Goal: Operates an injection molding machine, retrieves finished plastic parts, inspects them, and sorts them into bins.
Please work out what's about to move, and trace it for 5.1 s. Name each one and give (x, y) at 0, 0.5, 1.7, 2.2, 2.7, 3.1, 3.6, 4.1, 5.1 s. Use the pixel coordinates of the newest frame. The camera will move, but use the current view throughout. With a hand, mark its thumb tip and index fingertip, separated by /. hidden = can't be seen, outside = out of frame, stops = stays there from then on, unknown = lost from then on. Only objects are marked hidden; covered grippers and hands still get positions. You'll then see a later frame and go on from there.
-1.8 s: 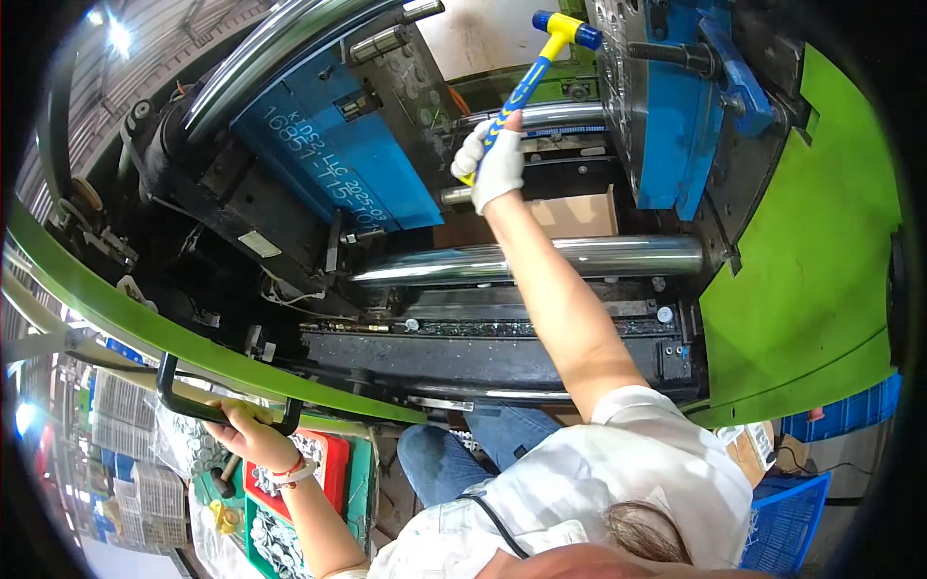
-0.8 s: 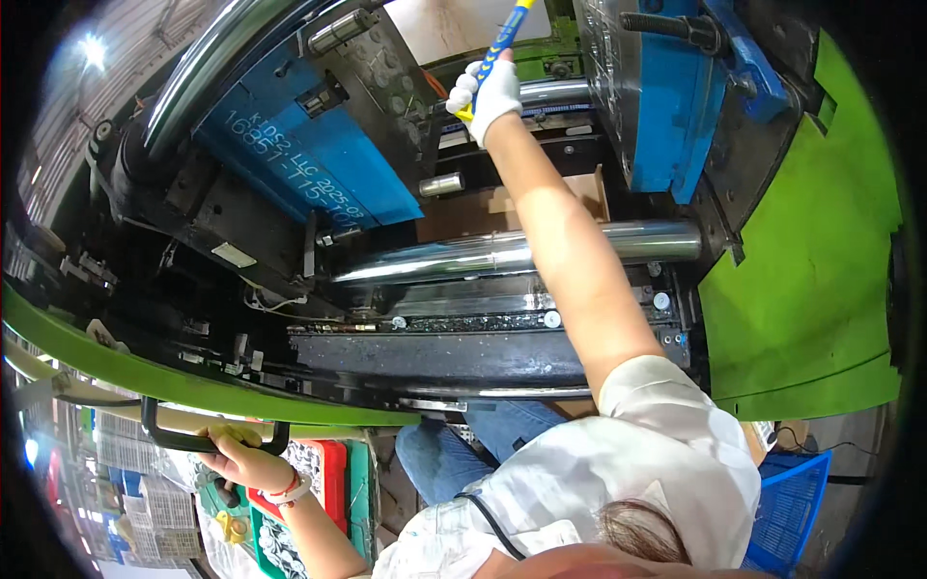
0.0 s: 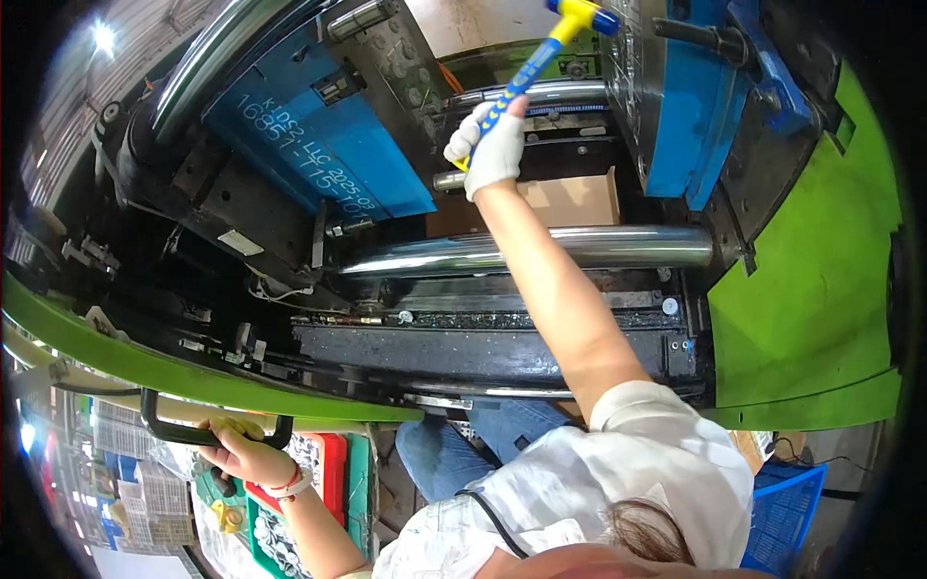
blue and yellow mallet: (527, 75) (548, 95) (441, 92) (506, 77) (457, 94) (525, 82) (504, 113) (486, 122) (468, 152)
right hand: (529, 97)/(481, 119) (547, 115)/(499, 137) (443, 111)/(432, 145) (499, 91)/(467, 113) (474, 106)/(450, 132) (530, 100)/(490, 123) (494, 137)/(457, 166) (482, 143)/(448, 173) (487, 168)/(454, 193)

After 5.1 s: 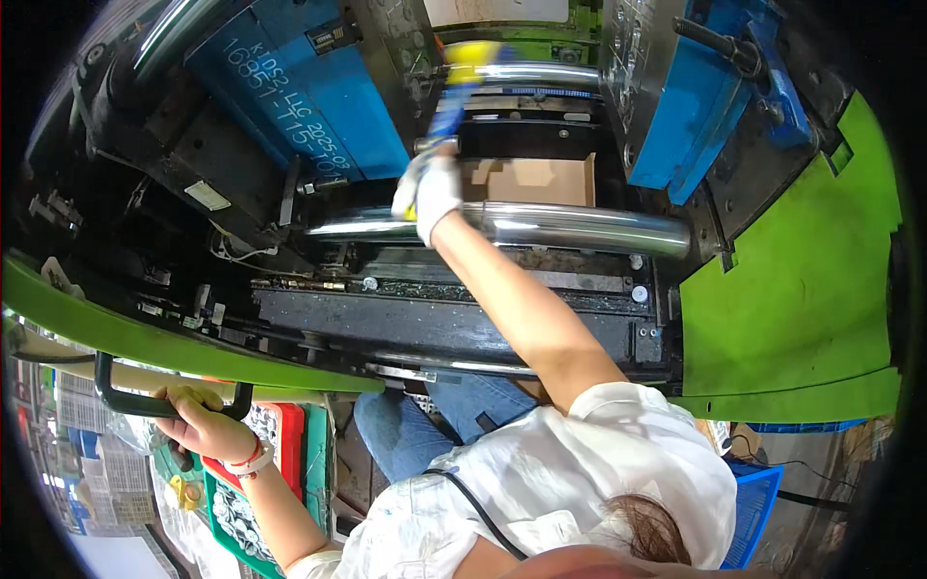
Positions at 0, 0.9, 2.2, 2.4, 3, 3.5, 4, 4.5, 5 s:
blue and yellow mallet: (445, 122) (473, 82) (504, 101) (434, 113) (430, 56) (480, 25) (461, 33) (478, 29) (510, 121)
green sliding safety door with window and black handle: (152, 347) (152, 361) (151, 346) (147, 343) (135, 360) (139, 352) (142, 351) (138, 351) (138, 312)
right hand: (462, 139)/(425, 162) (481, 91)/(450, 109) (504, 112)/(469, 128) (453, 113)/(444, 130) (436, 72)/(416, 98) (483, 38)/(448, 51) (469, 44)/(439, 67) (480, 43)/(447, 61) (516, 153)/(476, 186)

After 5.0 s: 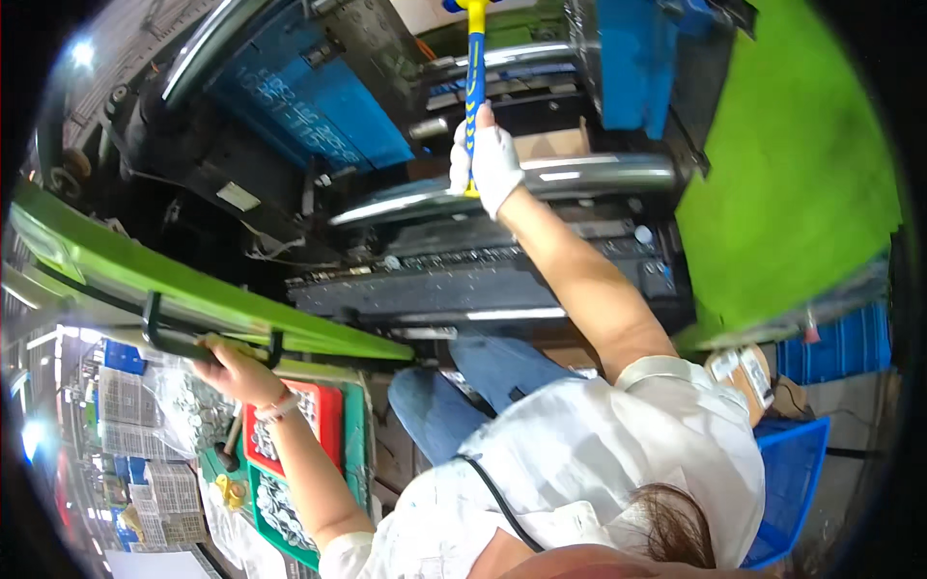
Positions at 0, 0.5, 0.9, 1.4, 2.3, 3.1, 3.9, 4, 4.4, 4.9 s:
blue and yellow mallet: (475, 84) (619, 357) (698, 422) (704, 432) hidden hidden hidden hidden hidden hidden
green sliding safety door with window and black handle: (181, 297) (215, 280) (192, 258) (344, 250) (367, 255) stops
left hand: (212, 340)/(204, 334) (218, 318)/(216, 316) (322, 342)/(294, 329) (571, 321)/(560, 288) (549, 458)/(553, 423) (353, 530)/(347, 524) (318, 424)/(303, 423) (318, 423)/(306, 420) (310, 429)/(305, 429) (310, 433)/(307, 435)
right hand: (485, 108)/(459, 142) (610, 377)/(618, 370) (689, 431)/(691, 431) (700, 435)/(701, 442) (726, 325)/(732, 313) (592, 349)/(594, 347) (461, 385)/(459, 392) (456, 387)/(454, 392) (451, 391)/(449, 396) (461, 381)/(460, 377)

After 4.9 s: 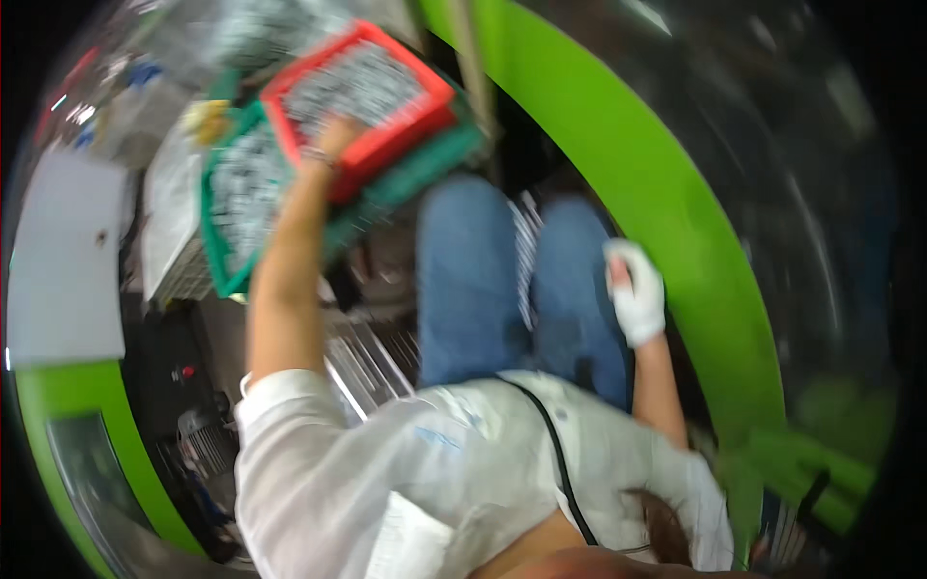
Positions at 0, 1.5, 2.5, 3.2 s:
left hand: (386, 134)/(379, 132) (340, 119)/(335, 110) (358, 120)/(355, 107) (359, 124)/(351, 116)
right hand: (618, 267)/(616, 260) (631, 281)/(629, 271) (637, 318)/(654, 308) (623, 297)/(630, 287)

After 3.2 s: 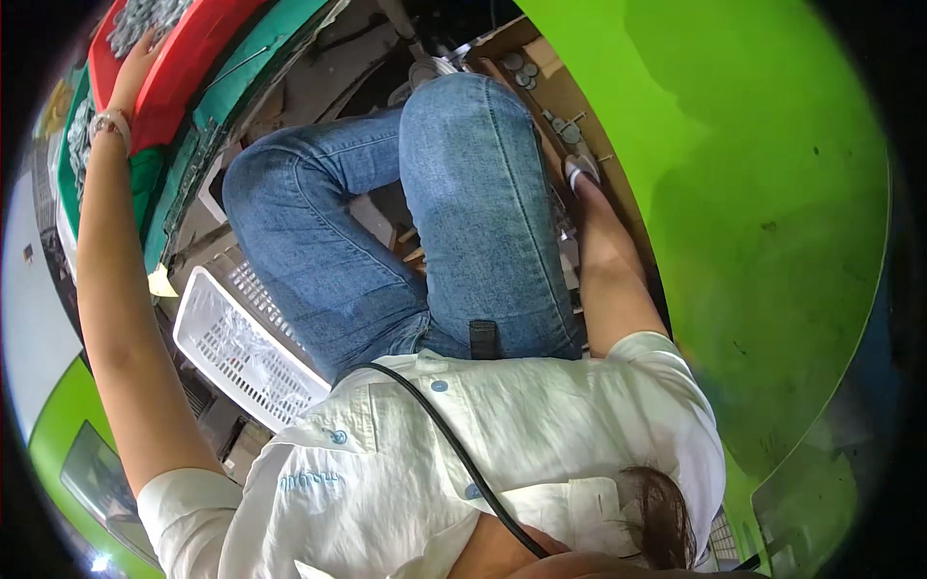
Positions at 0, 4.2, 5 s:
left hand: (165, 36)/(162, 29) (262, 336)/(266, 315) (241, 317)/(234, 307)
right hand: (569, 154)/(578, 142) (288, 305)/(263, 283) (304, 263)/(298, 248)

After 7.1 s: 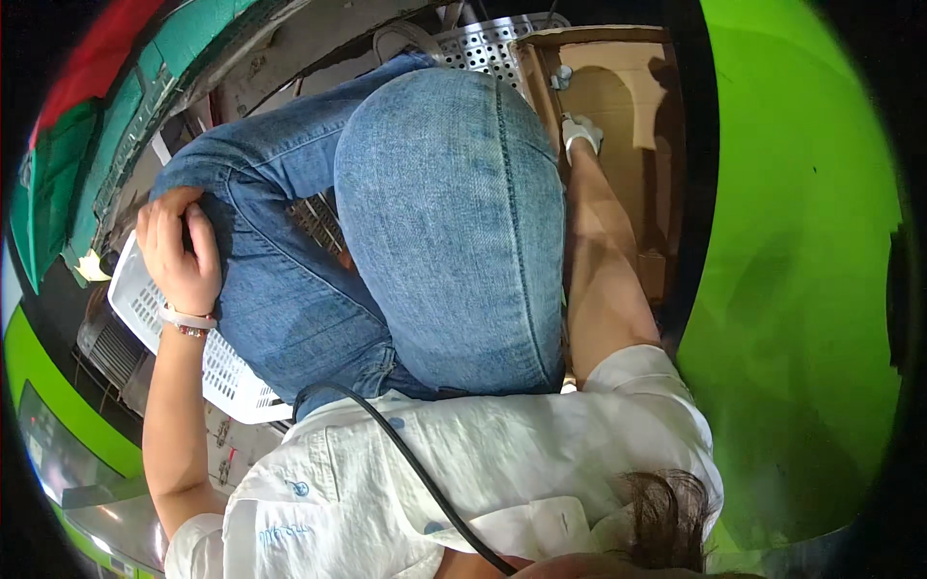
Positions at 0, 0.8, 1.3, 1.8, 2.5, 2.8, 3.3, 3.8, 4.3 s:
handful of gray plastic discs: (563, 87) (551, 68) (555, 67) (514, 114) (264, 511) (232, 433) (170, 314) (185, 222) (173, 281)
left hand: (191, 209)/(195, 195) (195, 212)/(200, 195) (200, 209)/(202, 195) (223, 190)/(220, 173) (177, 360)/(215, 336) (185, 371)/(200, 394) (154, 321)/(153, 316) (170, 235)/(175, 223) (209, 271)/(212, 266)
right hand: (568, 119)/(573, 123) (552, 70)/(564, 64) (548, 60)/(551, 67) (608, 132)/(600, 125) (291, 466)/(240, 475) (247, 422)/(204, 429) (193, 304)/(170, 264) (222, 211)/(215, 165) (152, 203)/(130, 172)

